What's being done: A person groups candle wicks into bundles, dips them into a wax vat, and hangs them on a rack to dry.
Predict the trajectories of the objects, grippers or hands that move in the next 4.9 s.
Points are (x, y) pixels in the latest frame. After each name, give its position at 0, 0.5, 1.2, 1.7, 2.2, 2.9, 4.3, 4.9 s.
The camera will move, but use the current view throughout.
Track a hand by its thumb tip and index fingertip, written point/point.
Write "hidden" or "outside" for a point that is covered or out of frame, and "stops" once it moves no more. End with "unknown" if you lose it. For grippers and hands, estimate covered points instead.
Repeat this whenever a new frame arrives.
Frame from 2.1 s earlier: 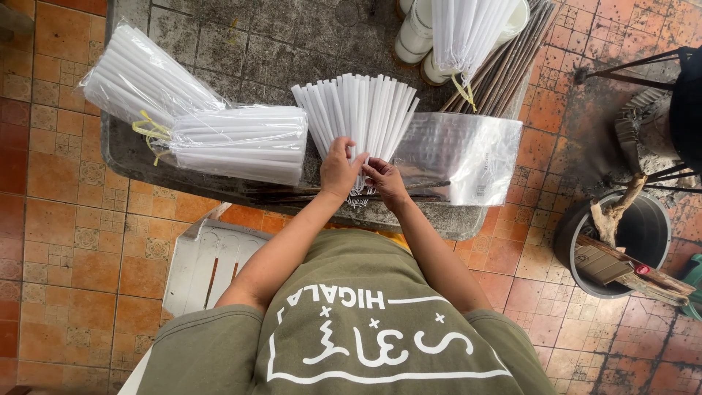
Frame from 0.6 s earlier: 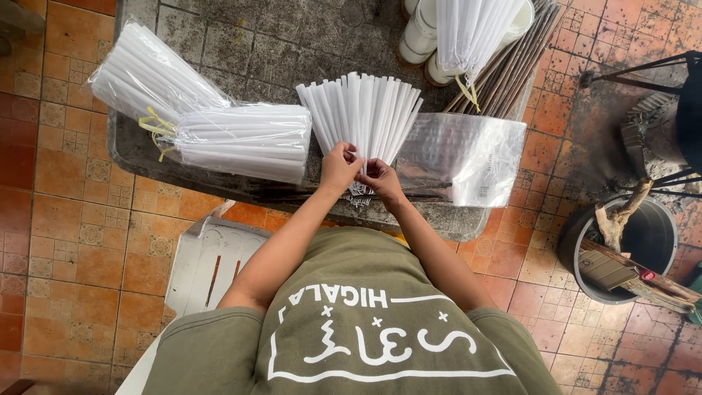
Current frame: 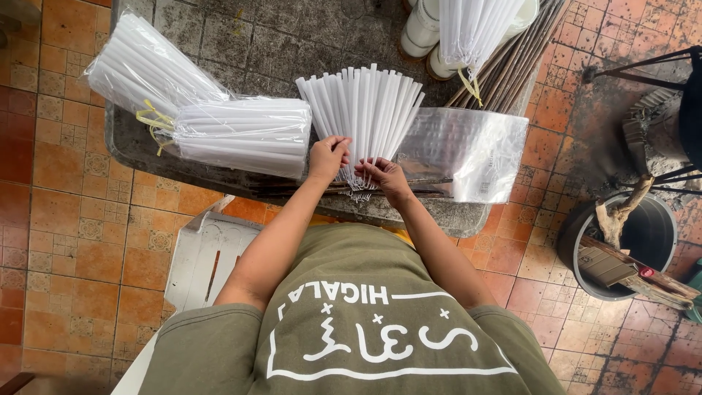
dark wooden rod with a large bunch of white candles: hidden hidden hidden hidden hidden (351, 186) (364, 78) (357, 64)
left hand: (349, 143)/(350, 141) (356, 140)/(358, 145) (363, 151)/(363, 148) (364, 157)/(366, 152) (356, 150)/(359, 145) (341, 190)/(336, 184) (384, 136)/(384, 112) (298, 119)/(295, 102)
right hand: (362, 163)/(361, 161) (361, 165)/(360, 163) (360, 166)/(361, 165) (357, 168)/(359, 165) (362, 162)/(361, 159) (386, 191)/(393, 184) (376, 115)/(373, 97) (383, 188)/(384, 184)

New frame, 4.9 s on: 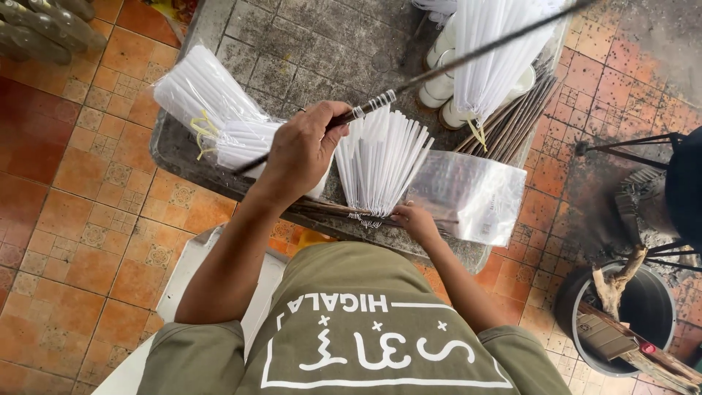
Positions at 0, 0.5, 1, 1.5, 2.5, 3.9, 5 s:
dark wooden rod with a large bunch of white candles: (400, 90) (401, 133) (362, 153) (369, 132) (411, 138) (404, 115) (452, 133)
brown wooden rod: (367, 213) (412, 75) (510, 95) (529, 112) (511, 139) (438, 84) (415, 65)
left hand: (349, 126)/(348, 113) (313, 139)/(325, 112) (333, 161)/(310, 157) (346, 138)/(322, 137) (385, 145)/(366, 139) (356, 169)/(350, 154) (371, 167)/(377, 152)
right hand: (392, 218)/(394, 215) (470, 143)/(473, 137) (592, 130)/(601, 128) (602, 132)/(608, 129) (560, 154)/(560, 146) (442, 145)/(443, 134) (384, 227)/(389, 217)

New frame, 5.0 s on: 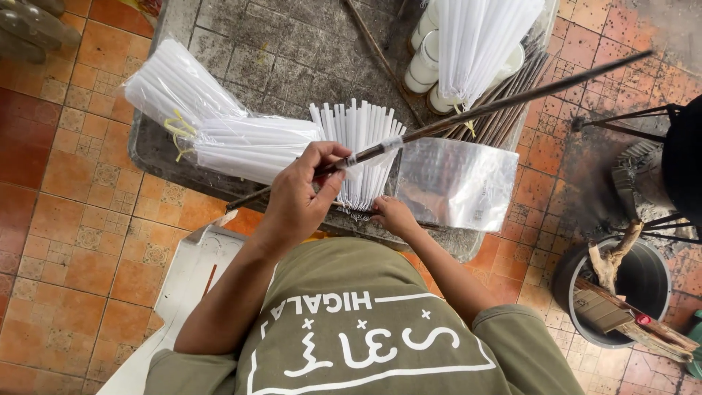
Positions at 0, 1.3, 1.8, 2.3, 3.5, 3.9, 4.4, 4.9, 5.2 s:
dark wooden rod with a large bunch of white candles: (422, 133) (349, 159) (334, 153) (354, 153) (393, 136) (422, 155) (453, 160) (402, 111) (403, 108)
brown wooden rod: (346, 211) (565, 155) (640, 190) outside (647, 157) hidden (465, 176) (387, 31) (361, 6)
left hand: (340, 173)/(345, 157) (311, 168)/(291, 165) (312, 160)/(288, 158) (330, 154)/(305, 152) (347, 148)/(345, 150) (386, 161)/(374, 161) (386, 171)/(380, 171) (332, 140)/(324, 142) (326, 142)/(320, 141)
right hand: (373, 221)/(378, 210) (581, 143)/(594, 135) (570, 142)/(579, 136) (551, 152)/(559, 142) (529, 148)/(528, 131) (440, 160)/(436, 156) (489, 202)/(490, 194) (407, 122)/(406, 112) (383, 106)/(380, 96)

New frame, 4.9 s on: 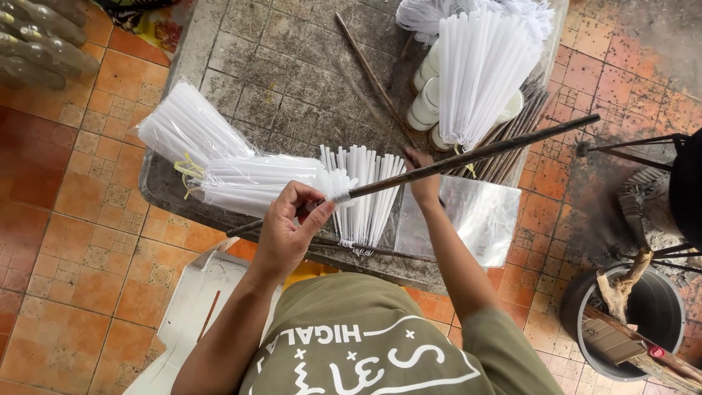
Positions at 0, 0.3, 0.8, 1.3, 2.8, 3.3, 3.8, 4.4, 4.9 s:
dark wooden rod with a large bunch of white candles: (400, 179) (401, 176) (387, 185) (256, 220) (415, 201) (417, 199) (405, 192) (417, 188) (415, 199)
brown wooden rod: (384, 126) (368, 100) (358, 128) stops
dark tapered rod with a small bunch of white candles: hidden hidden (354, 247) (418, 226) (444, 256) (439, 252) (435, 243) (432, 248) (428, 251)
left hand: (332, 207)/(325, 205) (327, 208)/(321, 203) (342, 224)/(346, 206) (252, 235)/(219, 208) (426, 278)/(423, 241) (419, 267)/(414, 249) (408, 260)/(402, 249) (410, 253)/(410, 239) (407, 270)/(404, 250)
right hand: (409, 163)/(408, 153) (385, 145)/(383, 136) (371, 256)/(372, 248) (420, 234)/(427, 230) (440, 264)/(445, 257) (442, 269)/(438, 255) (439, 260)/(435, 244) (433, 265)/(429, 248) (438, 270)/(438, 260)

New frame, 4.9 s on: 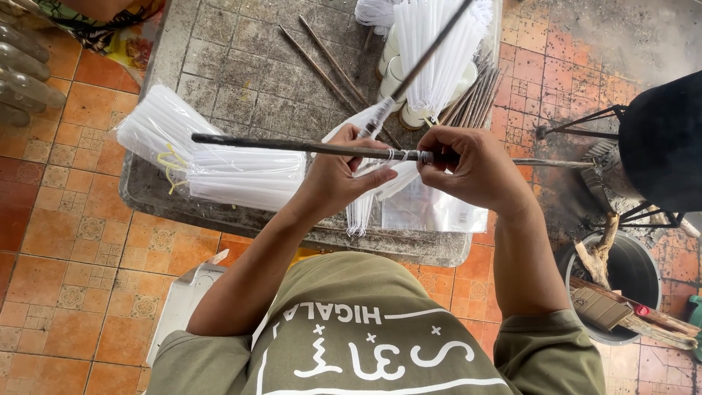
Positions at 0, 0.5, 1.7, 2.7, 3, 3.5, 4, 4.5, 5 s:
dark wooden rod with a large bunch of white candles: (389, 103) (399, 116) (369, 118) (339, 180) (344, 173) (380, 138) (304, 62) (257, 65) (265, 113)
dark tapered rod with a small bunch of white candles: (408, 156) (407, 155) (428, 162) (489, 146) (474, 147) (391, 152) (406, 168) (395, 137) (375, 138)
left hand: (392, 172)/(386, 157) (396, 173)/(382, 168) (340, 171)/(335, 145) (330, 173)/(323, 176) (335, 170)/(330, 170) (360, 168)/(356, 164) (269, 75)/(262, 66) (247, 50)/(240, 40) (251, 95)/(260, 90)
right hand: (419, 172)/(418, 163) (417, 171)/(421, 164) (444, 139)/(453, 145) (502, 124)/(514, 151) (471, 137)/(478, 142) (403, 178)/(396, 158) (421, 212)/(416, 215) (402, 173)/(391, 171) (385, 162)/(381, 157)

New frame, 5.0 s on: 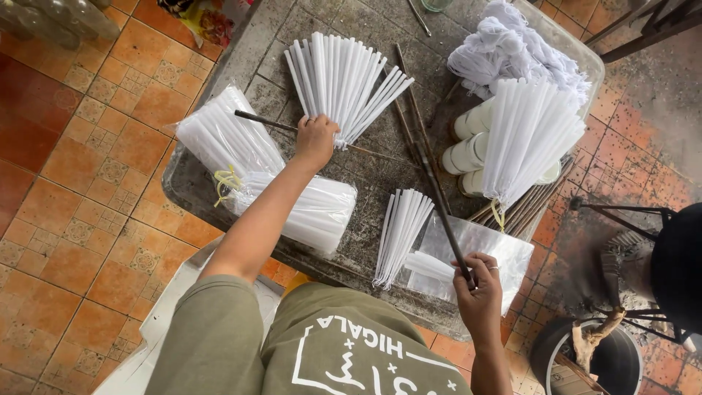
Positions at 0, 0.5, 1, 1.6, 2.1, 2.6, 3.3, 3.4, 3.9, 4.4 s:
dark tapered rod with a small bunch of white candles: (452, 241) (450, 279) (451, 292) (488, 343) (510, 374) (524, 387) (597, 352) (602, 273) (522, 180) (507, 194)
left hand: (328, 134)/(339, 131) (441, 280)/(435, 274) (454, 301)/(457, 272) (495, 350)/(487, 337) (517, 381)/(517, 366) outside/(532, 381) (611, 372)/(612, 355) (631, 300)/(625, 290) (539, 187)/(549, 188) (507, 191)/(514, 198)
right hand: (455, 271)/(452, 264) (449, 284)/(450, 267) (489, 324)/(494, 325) (446, 331)/(471, 303) (431, 302)/(431, 295) (429, 300)/(431, 290) (436, 310)/(435, 300) (444, 306)/(441, 295) (457, 297)/(455, 287) (454, 297)/(452, 287)

